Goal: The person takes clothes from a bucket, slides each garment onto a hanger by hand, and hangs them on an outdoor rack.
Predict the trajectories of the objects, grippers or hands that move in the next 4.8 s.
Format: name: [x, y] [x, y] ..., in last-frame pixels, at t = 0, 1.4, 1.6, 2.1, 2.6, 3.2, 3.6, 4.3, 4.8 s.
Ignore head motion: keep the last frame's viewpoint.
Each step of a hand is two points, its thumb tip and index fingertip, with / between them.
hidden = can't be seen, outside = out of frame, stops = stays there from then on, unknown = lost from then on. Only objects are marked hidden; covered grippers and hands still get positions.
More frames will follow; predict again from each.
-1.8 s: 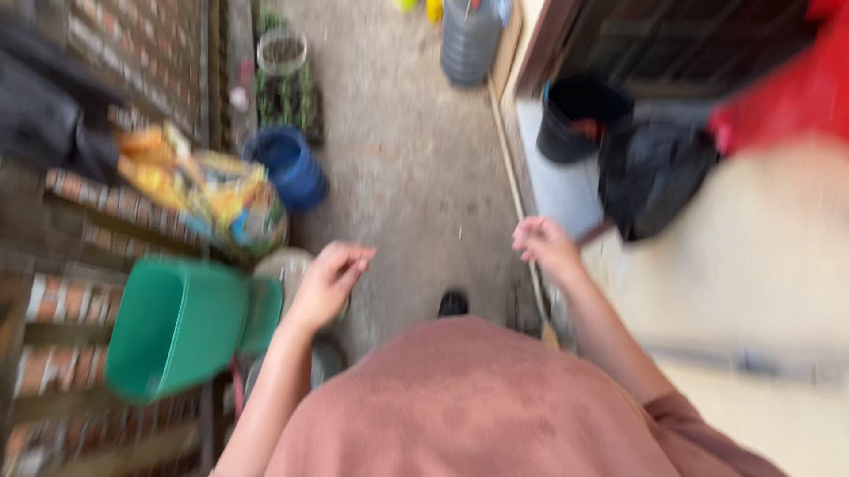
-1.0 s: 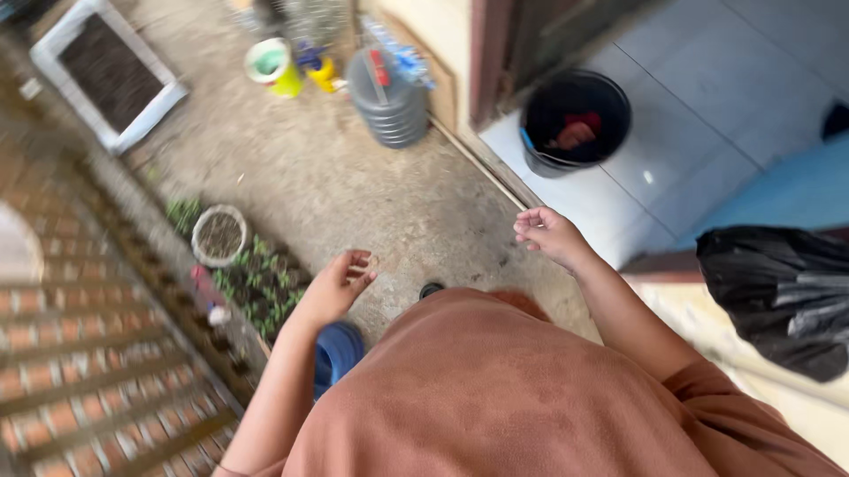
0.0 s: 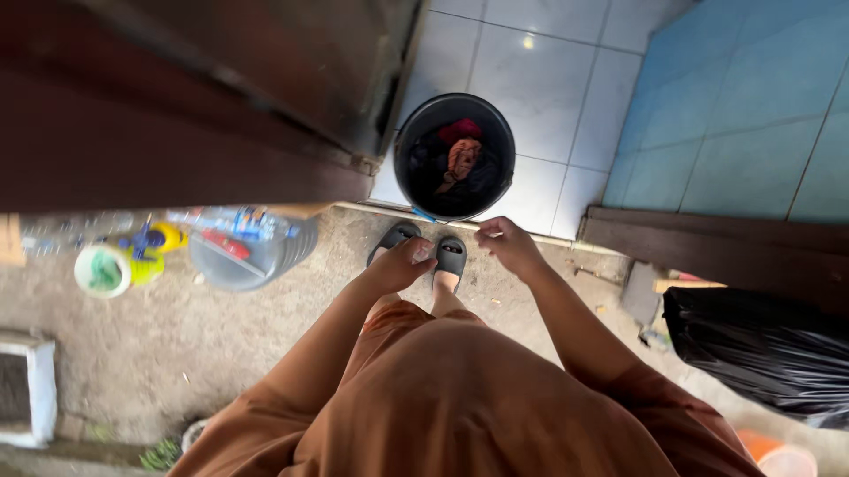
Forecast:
rust-orange T-shirt: [462, 159] [462, 159] [462, 159] [486, 134] [475, 130] [545, 248] [556, 350] outside outside
black garment: [431, 166] [478, 146] [477, 100] [455, 128] [455, 128] [455, 128] [455, 128] hidden hidden
left hand: [434, 264]/[427, 247] [474, 130]/[467, 128] [495, 127]/[478, 90] [485, 161]/[491, 159] [454, 157]/[434, 141] [541, 274]/[563, 273] [557, 212]/[587, 280] outside outside
right hand: [475, 235]/[481, 229] [538, 220]/[539, 219] [539, 208]/[542, 204] [536, 221]/[540, 219] [518, 209]/[518, 206] [586, 232]/[558, 214] [618, 452]/[634, 379] outside outside

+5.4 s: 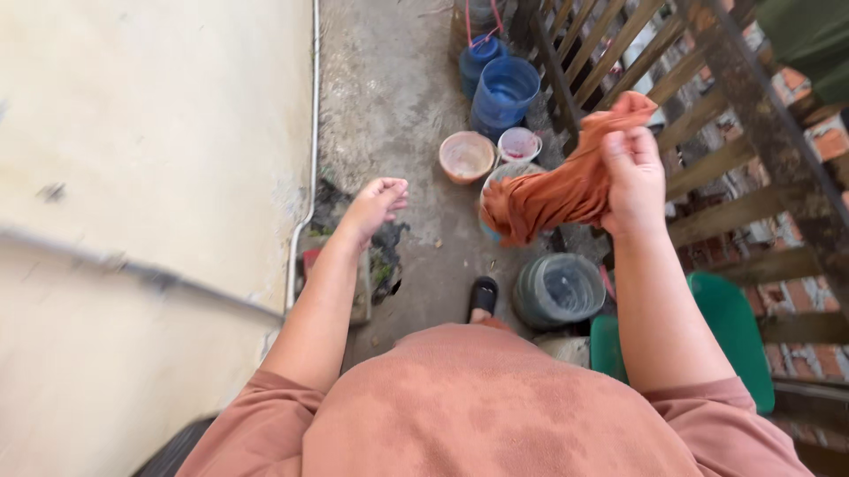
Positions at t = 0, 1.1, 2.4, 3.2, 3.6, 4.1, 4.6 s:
rust-orange T-shirt: [564, 186] outside outside outside outside outside outside
left hand: [402, 183]/[404, 186] outside outside outside outside outside outside
right hand: [614, 132]/[609, 125] outside outside outside outside outside outside

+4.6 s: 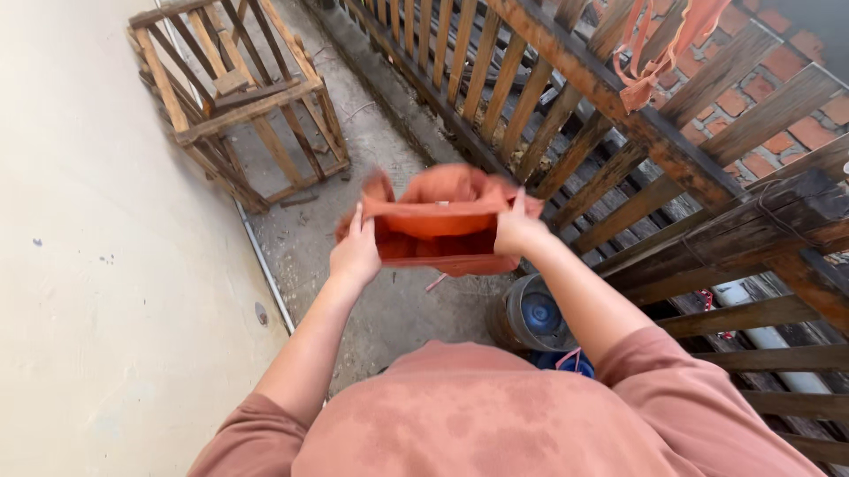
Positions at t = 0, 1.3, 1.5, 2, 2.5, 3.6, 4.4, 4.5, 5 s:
rust-orange T-shirt: [442, 225] [504, 214] [501, 201] [486, 249] [418, 264] [416, 306] [399, 290] [403, 281] [424, 300]
white plastic hanger with metal hook: hidden outside [829, 11] [771, 102] [569, 187] [473, 233] [517, 261] [526, 263] [537, 252]
left hand: [370, 249]/[370, 209] [508, 176]/[505, 150] [503, 157]/[504, 136] [463, 173]/[461, 158] [410, 182]/[403, 174] [383, 255]/[388, 244] [349, 256]/[332, 231] [343, 251]/[337, 233] [332, 273]/[298, 259]
right hand: [508, 233]/[506, 176] [788, 99]/[804, 80] [811, 71]/[825, 58] [736, 226]/[733, 218] [652, 254]/[651, 251] [501, 254]/[508, 250] [530, 279]/[526, 280] [541, 281]/[530, 281] [555, 268]/[532, 269]

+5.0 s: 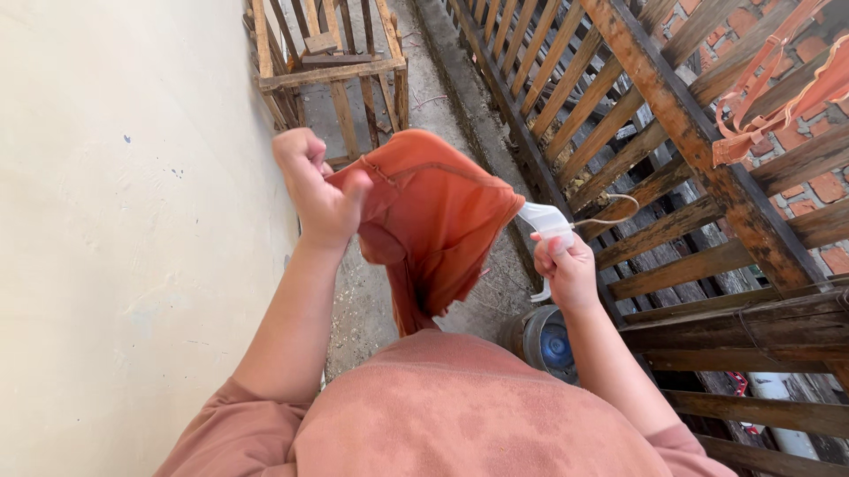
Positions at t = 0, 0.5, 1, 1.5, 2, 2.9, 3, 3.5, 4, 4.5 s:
rust-orange T-shirt: [431, 225] [434, 233] [411, 208] [410, 232] [433, 268] [427, 243] [434, 247] [426, 272] [432, 265] [438, 251]
white plastic hanger with metal hook: [547, 220] [546, 229] [518, 225] [536, 227] [512, 235] [539, 124] [540, 126] [462, 169] [474, 191] [438, 187]
left hand: [359, 163]/[331, 146] [409, 150]/[404, 140] [399, 104]/[389, 97] [367, 140]/[356, 138] [438, 226]/[423, 226] [471, 174]/[458, 161] [477, 179]/[463, 167] [426, 217]/[417, 208] [431, 226]/[421, 215] [392, 220]/[382, 210]
right hand: [559, 237]/[537, 236] [552, 241]/[540, 241] [528, 238]/[512, 242] [553, 239]/[530, 243] [528, 241]/[515, 247] [473, 205]/[451, 212] [450, 209]/[437, 209] [441, 260]/[430, 248] [453, 278]/[449, 280] [537, 231]/[533, 212]

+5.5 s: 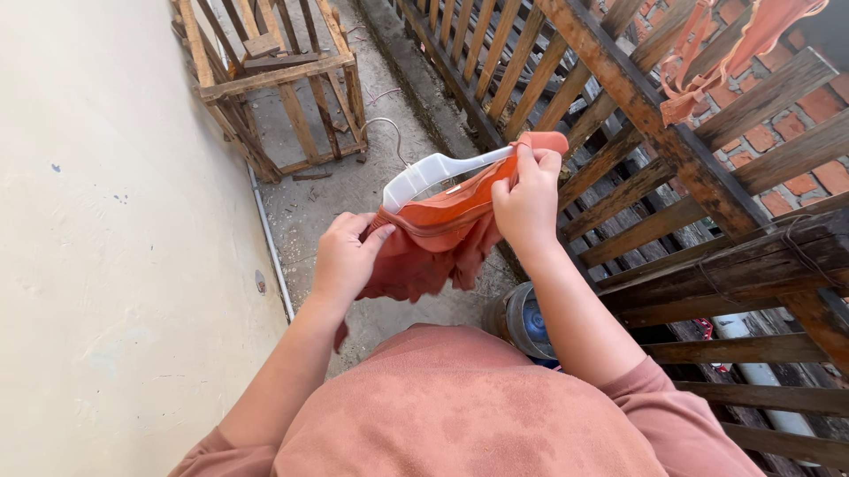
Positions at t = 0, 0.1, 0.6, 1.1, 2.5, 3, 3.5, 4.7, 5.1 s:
rust-orange T-shirt: [435, 241] [434, 235] [446, 232] [442, 257] [457, 238] [465, 261] [415, 261] [406, 236] [453, 255]
white plastic hanger with metal hook: [417, 178] [422, 180] [439, 182] [427, 202] [475, 160] [486, 192] [463, 202] [559, 174] [478, 194]
left hand: [391, 229]/[382, 219] [387, 227]/[380, 215] [405, 215]/[396, 207] [379, 222]/[375, 199] [400, 200]/[375, 195] [421, 226]/[416, 213] [399, 218]/[390, 201] [281, 179]/[276, 179] [365, 211]/[356, 179]
right hand: [509, 178]/[520, 141] [523, 169]/[530, 127] [472, 220]/[478, 167] [529, 229]/[528, 208] [582, 156]/[589, 136] [491, 209]/[499, 205] [499, 211]/[503, 159] [561, 184]/[558, 172] [494, 200]/[490, 184]

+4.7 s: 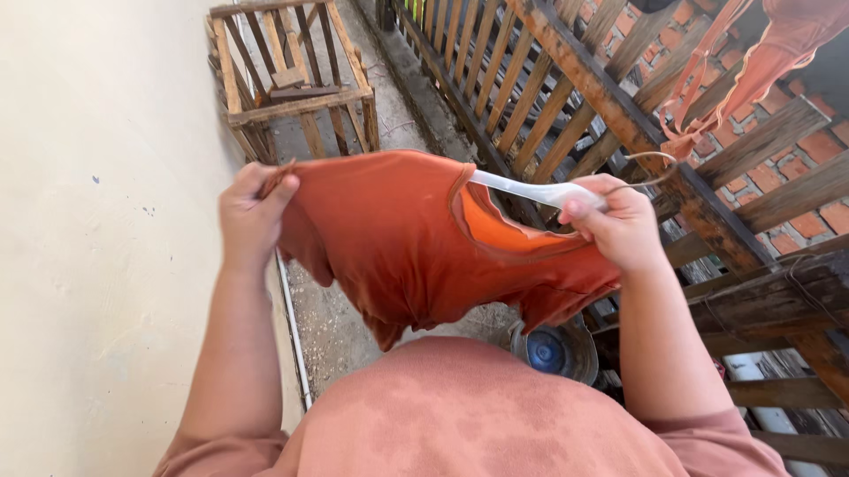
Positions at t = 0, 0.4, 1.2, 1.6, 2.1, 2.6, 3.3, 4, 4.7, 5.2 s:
rust-orange T-shirt: [418, 245] [463, 265] [401, 269] [409, 253] [438, 240] [472, 289] [393, 283] [347, 139] outside outside
white plastic hanger with metal hook: [564, 195] [490, 208] [432, 206] [440, 181] [460, 180] [487, 201] [407, 188] [375, 36] outside hidden
left hand: [302, 184]/[296, 184] [383, 219]/[377, 188] [370, 210]/[354, 209] [373, 178]/[359, 174] [397, 174]/[385, 169] [351, 222]/[295, 167] [273, 213]/[278, 222] [227, 40]/[236, 51] outside outside
right hand: [565, 204]/[563, 192] [503, 215]/[500, 200] [526, 244]/[530, 238] [518, 244]/[529, 239] [533, 246]/[546, 251] [582, 275]/[600, 277] [504, 231]/[525, 224] [450, 97]/[463, 89] outside outside

